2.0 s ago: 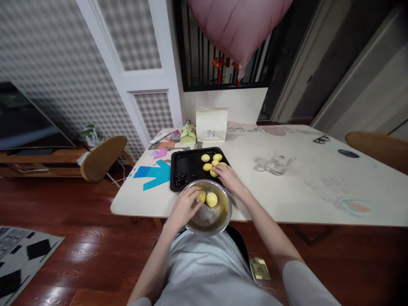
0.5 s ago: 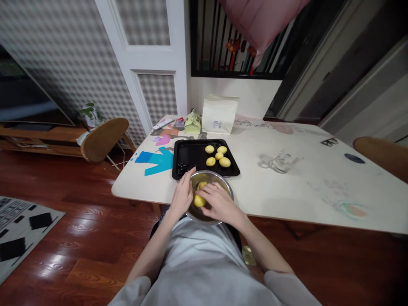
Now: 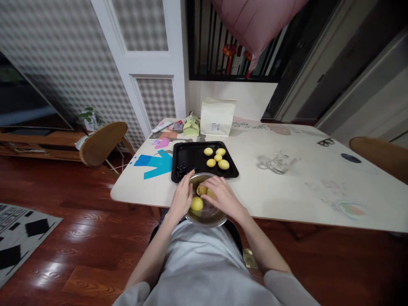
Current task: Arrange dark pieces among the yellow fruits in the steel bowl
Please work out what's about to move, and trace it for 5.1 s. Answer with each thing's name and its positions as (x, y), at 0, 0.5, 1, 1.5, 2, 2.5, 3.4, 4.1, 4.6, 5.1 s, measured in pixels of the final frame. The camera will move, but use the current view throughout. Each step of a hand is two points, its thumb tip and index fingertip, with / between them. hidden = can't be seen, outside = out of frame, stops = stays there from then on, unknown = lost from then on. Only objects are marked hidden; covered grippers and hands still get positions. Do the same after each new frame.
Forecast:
yellow lemon: (224, 164) (222, 162) (221, 176) (210, 205) stops
yellow lemon: (211, 162) (211, 162) (211, 162) (211, 162) (211, 162) (210, 162) (194, 192) (195, 195) stops
yellow lemon: (218, 157) (218, 157) (218, 157) (218, 157) (218, 157) (218, 157) (218, 157) (217, 156) (220, 167) (221, 199)
left hand: (192, 183)/(195, 171) (193, 184)/(197, 171) (194, 185)/(201, 175) (195, 185)/(202, 176) (199, 183)/(205, 173) (211, 167)/(216, 161) (193, 197)/(201, 192) (202, 197)/(209, 191) (204, 199)/(211, 194) (205, 200)/(211, 194)
right hand: (201, 193)/(200, 187) (224, 167)/(220, 160) (221, 182)/(217, 169) (211, 211)/(205, 200) (209, 209)/(205, 201) (211, 205)/(208, 202) (212, 202)/(209, 202) (221, 161)/(213, 156) (220, 171)/(216, 163) (219, 204)/(214, 195)

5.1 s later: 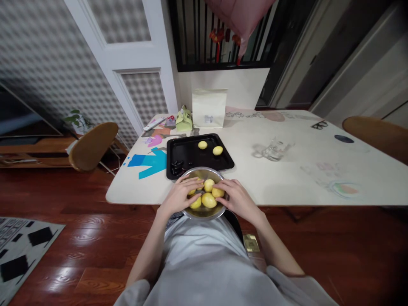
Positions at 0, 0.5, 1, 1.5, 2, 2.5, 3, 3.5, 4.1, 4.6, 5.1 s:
yellow lemon: (217, 150) (217, 150) (217, 151) (204, 174) stops
yellow lemon: (203, 145) (203, 145) (203, 145) (203, 145) (203, 145) (202, 145) (202, 153) (202, 188) stops
left hand: (202, 195)/(207, 188) (201, 195)/(207, 186) (201, 195)/(207, 187) (198, 190)/(204, 186) (197, 189)/(203, 186) (197, 190)/(205, 181) (198, 190)/(201, 172) (199, 194)/(199, 168) (200, 194)/(208, 183) stops
right hand: (216, 197)/(211, 189) (219, 168)/(214, 164) (222, 153)/(214, 149) (206, 178)/(202, 169) (202, 175)/(200, 168) (206, 150)/(198, 144) (206, 158)/(198, 151) (206, 195)/(198, 184) (208, 194)/(206, 189) (207, 203)/(203, 204) (209, 203)/(206, 205)

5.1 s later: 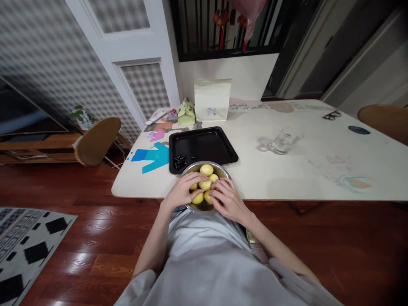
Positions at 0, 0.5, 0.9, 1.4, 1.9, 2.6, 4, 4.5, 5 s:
left hand: (205, 191)/(211, 181) (200, 189)/(202, 181) (202, 190)/(202, 181) (202, 190)/(202, 183) (201, 189)/(202, 187) (182, 165)/(185, 160) (186, 170)/(187, 154) (185, 163)/(190, 160) (186, 157)/(191, 156)
right hand: (211, 197)/(209, 199) (209, 189)/(204, 180) (205, 189)/(201, 178) (205, 189)/(201, 182) (204, 189)/(199, 183) (215, 187)/(208, 186) (196, 159)/(192, 159) (206, 159)/(202, 158) (220, 169)/(213, 167)

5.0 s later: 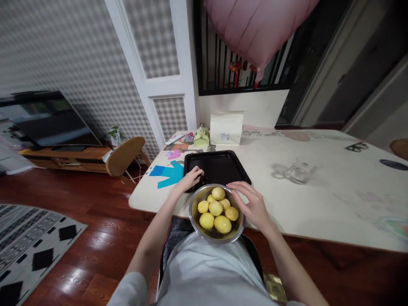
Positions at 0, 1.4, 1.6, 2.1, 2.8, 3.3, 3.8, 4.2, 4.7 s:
long dark grape: hidden hidden hidden hidden hidden hidden (215, 209) (228, 216) (226, 217)
left hand: (199, 177)/(204, 176) (208, 201)/(215, 198) (209, 202)/(215, 199) (209, 202)/(216, 200) (212, 202)/(220, 195) (211, 202)/(219, 198) (209, 198)/(216, 196) stops
right hand: (233, 191)/(226, 188) (228, 204)/(226, 201) (227, 204)/(225, 202) (228, 203)/(225, 201) (207, 215)/(212, 213) (211, 217)/(210, 214) (223, 214)/(220, 210) (235, 220)/(230, 217) (228, 211)/(226, 209)

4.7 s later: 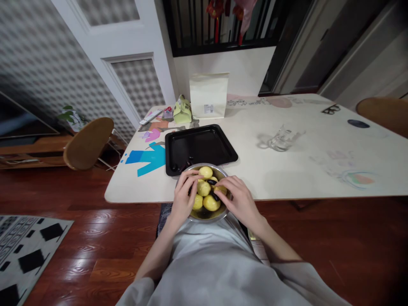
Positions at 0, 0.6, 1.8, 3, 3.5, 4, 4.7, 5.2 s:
long dark grape: hidden hidden hidden (202, 192) (215, 176) (211, 180) hidden hidden
left hand: (197, 182)/(204, 179) (197, 183)/(205, 179) (193, 181)/(200, 176) (193, 181)/(201, 177) (193, 180)/(201, 177) (195, 180)/(202, 177) (203, 187)/(196, 165) (204, 189)/(203, 172)
right hand: (216, 191)/(214, 189) (217, 182)/(210, 181) (198, 195)/(194, 189) (196, 191)/(193, 190) (217, 178)/(215, 174) (215, 180)/(211, 178) (205, 187)/(194, 183) (203, 187)/(198, 187)

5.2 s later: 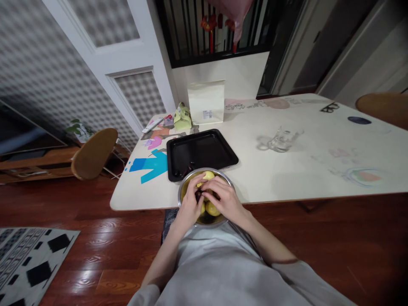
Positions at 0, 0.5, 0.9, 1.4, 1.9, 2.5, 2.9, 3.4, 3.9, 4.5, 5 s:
long dark grape: (198, 194) (200, 182) stops
left hand: (206, 193)/(203, 176) (194, 186)/(198, 185) (193, 186)/(198, 185) (194, 185)/(200, 185) (190, 183)/(195, 179) (196, 191)/(192, 181) (197, 194)/(195, 191) (195, 196)/(195, 189) (182, 173)/(182, 163) (193, 173)/(194, 168) (191, 172)/(192, 171)
right hand: (204, 191)/(200, 191) (209, 183)/(206, 181) (213, 182)/(209, 182) stops

